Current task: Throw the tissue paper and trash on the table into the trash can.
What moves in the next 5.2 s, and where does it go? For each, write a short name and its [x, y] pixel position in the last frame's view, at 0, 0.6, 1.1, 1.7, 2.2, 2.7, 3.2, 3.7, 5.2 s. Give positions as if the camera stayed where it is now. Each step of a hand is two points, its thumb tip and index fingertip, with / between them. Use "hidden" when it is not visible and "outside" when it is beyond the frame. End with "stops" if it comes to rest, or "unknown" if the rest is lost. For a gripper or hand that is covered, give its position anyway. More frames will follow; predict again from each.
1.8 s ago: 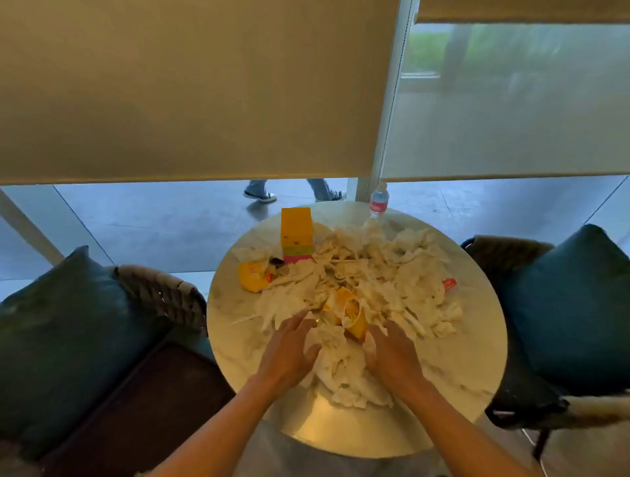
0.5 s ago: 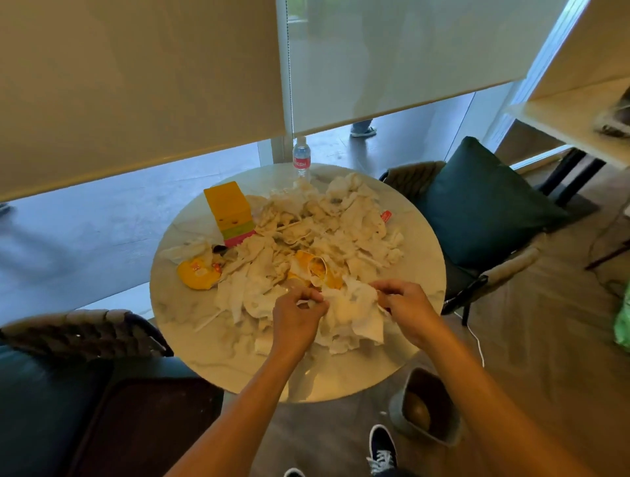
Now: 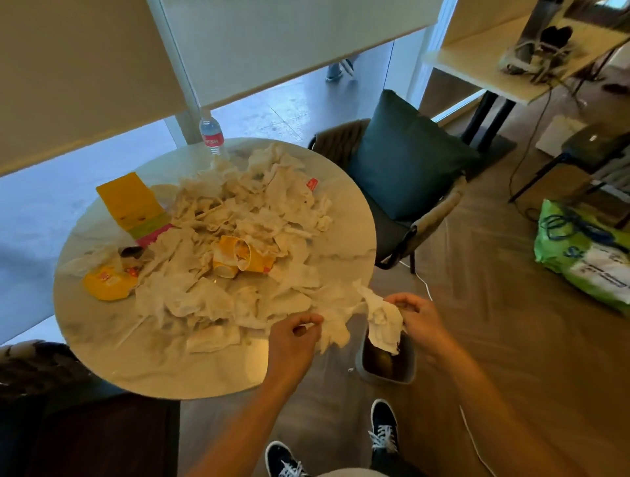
small white tissue: [333, 323] [413, 336] [404, 334] [397, 341] hidden hidden hidden hidden hidden
large crumpled white tissue: [382, 320] [442, 343] [415, 342] [402, 328] hidden hidden hidden hidden hidden
folded white tissue: [287, 304] [287, 304] [287, 304] [287, 304] [287, 304] [287, 304] [297, 302] [307, 314] [425, 329]
small white tissue scrap: hidden [331, 293] [331, 293] [331, 293] [331, 293] [331, 293] [321, 290] [321, 272] [444, 337]
left hand: [317, 324]/[323, 320] [415, 349]/[407, 329] [404, 344]/[398, 330] [401, 350]/[392, 338] [402, 344]/[401, 340] [378, 336]/[381, 328] [298, 315]/[293, 310] [292, 298]/[285, 300] [440, 340]/[439, 331]
right hand: [385, 310]/[381, 305] [457, 348]/[445, 337] [426, 353]/[417, 341] [416, 360]/[411, 356] [422, 333]/[418, 326] [370, 294]/[361, 289] [328, 290]/[328, 298] [321, 267]/[330, 273] [456, 327]/[446, 338]

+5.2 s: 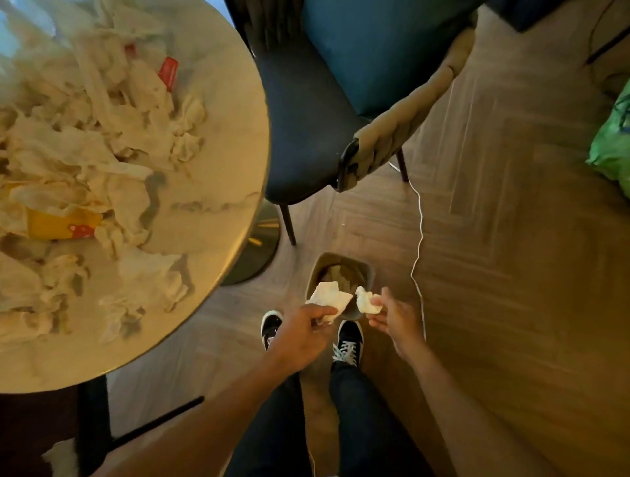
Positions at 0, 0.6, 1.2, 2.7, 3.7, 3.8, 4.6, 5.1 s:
narrow crumpled white tissue: [120, 315] [120, 315] [120, 315] [154, 300] [290, 308] [302, 305] [323, 289] hidden
flat white tissue piece: [153, 273] [153, 273] [153, 273] [175, 259] [349, 298] [354, 299] hidden hidden
left hand: [332, 325]/[339, 310] [339, 303]/[339, 293] [323, 310]/[324, 301] [110, 311]/[130, 291] [276, 325]/[280, 327] [287, 320]/[295, 322] [318, 302]/[322, 290] [317, 302]/[322, 294]
right hand: [381, 292]/[368, 302] [358, 284]/[352, 292] [345, 293]/[338, 296] [190, 263]/[175, 252] [368, 306]/[356, 302] [369, 306]/[361, 302] [347, 294]/[350, 286] [335, 287]/[334, 281]

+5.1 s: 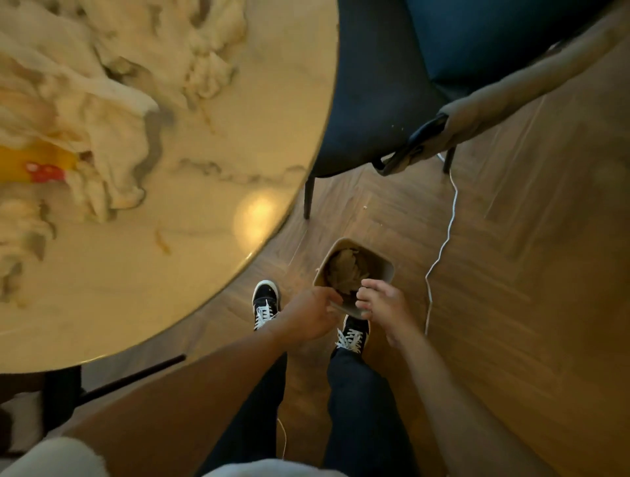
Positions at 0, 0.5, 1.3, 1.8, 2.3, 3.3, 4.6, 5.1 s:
crumpled white tissue: hidden hidden outside outside outside [267, 336] [348, 273] hidden
wide white tissue: hidden hidden hidden outside [16, 192] [397, 323] hidden hidden
left hand: [338, 311]/[344, 300] [193, 339]/[210, 316] outside outside outside [256, 336]/[233, 363] [351, 297]/[357, 291] [305, 343]/[313, 335]
right hand: [360, 293]/[359, 283] [257, 235]/[253, 214] [7, 258]/outside outside [33, 178]/[54, 172] [413, 311]/[415, 307] [390, 310]/[389, 300] [356, 314]/[356, 303]

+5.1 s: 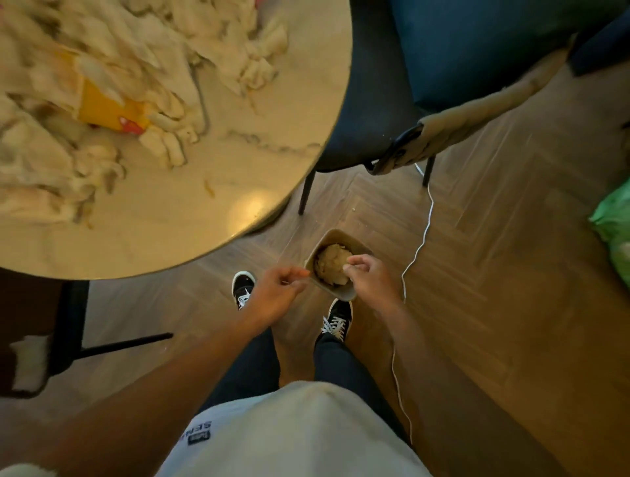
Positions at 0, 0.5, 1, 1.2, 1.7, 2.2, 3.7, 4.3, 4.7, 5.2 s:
small crumpled tissue scrap: [98, 164] [98, 164] [99, 162] [119, 165] [141, 159] [278, 228] [348, 253] hidden hidden hidden
small folded tissue scrap: [162, 146] [162, 146] [150, 142] [138, 143] [196, 163] [338, 237] hidden hidden hidden hidden
left hand: [307, 280]/[313, 274] [138, 255]/[141, 246] [72, 192]/[86, 179] [77, 176]/[98, 167] [93, 154]/[100, 145] [258, 239]/[268, 230] [355, 279]/[359, 269] [279, 304]/[288, 289] [152, 270]/[156, 252] [29, 234]/[38, 215]
right hand: [346, 265]/[345, 259] [187, 193]/[186, 177] [156, 160]/[162, 163] [148, 162]/[146, 157] [213, 188]/[202, 183] [348, 256]/[344, 248] [371, 306]/[365, 299] [347, 274]/[334, 267] [222, 234]/[217, 216] [159, 151]/[165, 140]

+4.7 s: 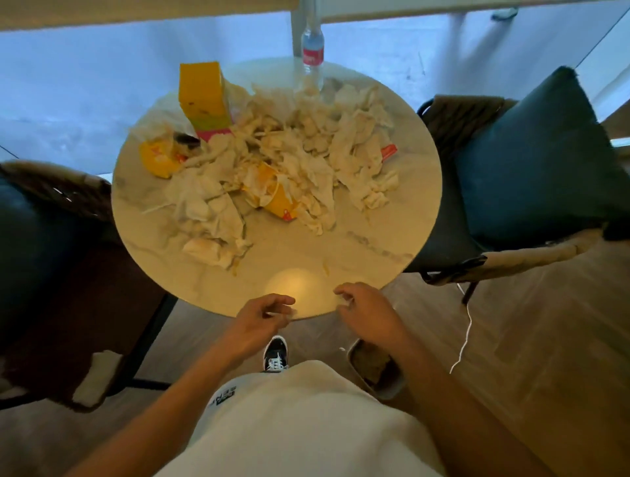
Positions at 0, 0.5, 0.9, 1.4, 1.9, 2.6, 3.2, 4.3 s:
stained white tissue: [208, 252] [208, 252] [216, 252] [214, 258] [341, 291] [410, 351] [392, 343] hidden
small white tissue wad: hidden [303, 217] [281, 232] [302, 248] [404, 309] [424, 379] hidden hidden
left hand: [288, 317]/[297, 305] [206, 270]/[215, 259] [196, 257]/[199, 258] [193, 252]/[186, 257] [325, 293]/[331, 294] [412, 362]/[416, 355] [404, 360]/[402, 351] [272, 287]/[278, 279]
right hand: [338, 303]/[333, 289] [303, 235]/[304, 228] [284, 246]/[281, 243] [303, 258]/[298, 253] [402, 320]/[398, 313] [423, 387]/[420, 376] [427, 395]/[424, 386] [316, 256]/[310, 250]

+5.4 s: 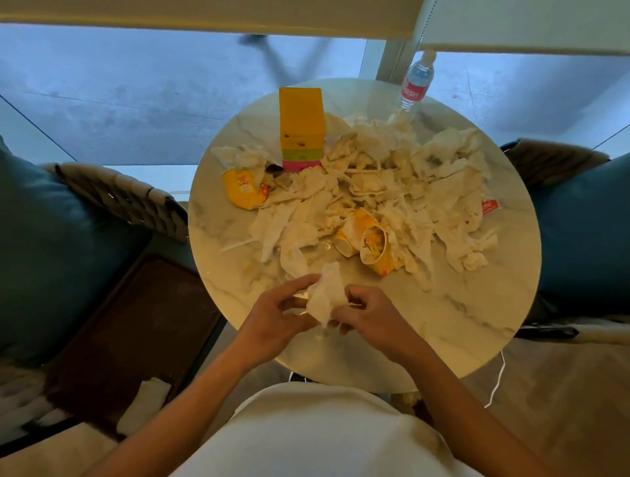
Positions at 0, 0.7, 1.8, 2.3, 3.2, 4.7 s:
crumpled white tissue: [326, 293] [260, 304] [500, 419] [513, 458] hidden hidden
white tissue piece: [296, 248] [293, 254] [542, 443] [517, 467] hidden hidden
left hand: [320, 320]/[319, 274] [266, 306]/[265, 295] [487, 437]/[499, 423] [503, 463]/[513, 453] [458, 438]/[458, 428] [300, 311]/[306, 299]
right hand: [330, 312]/[328, 311] [298, 260]/[296, 236] [527, 474]/[511, 445] outside/[488, 468] [485, 450]/[482, 438] [313, 290]/[317, 267]

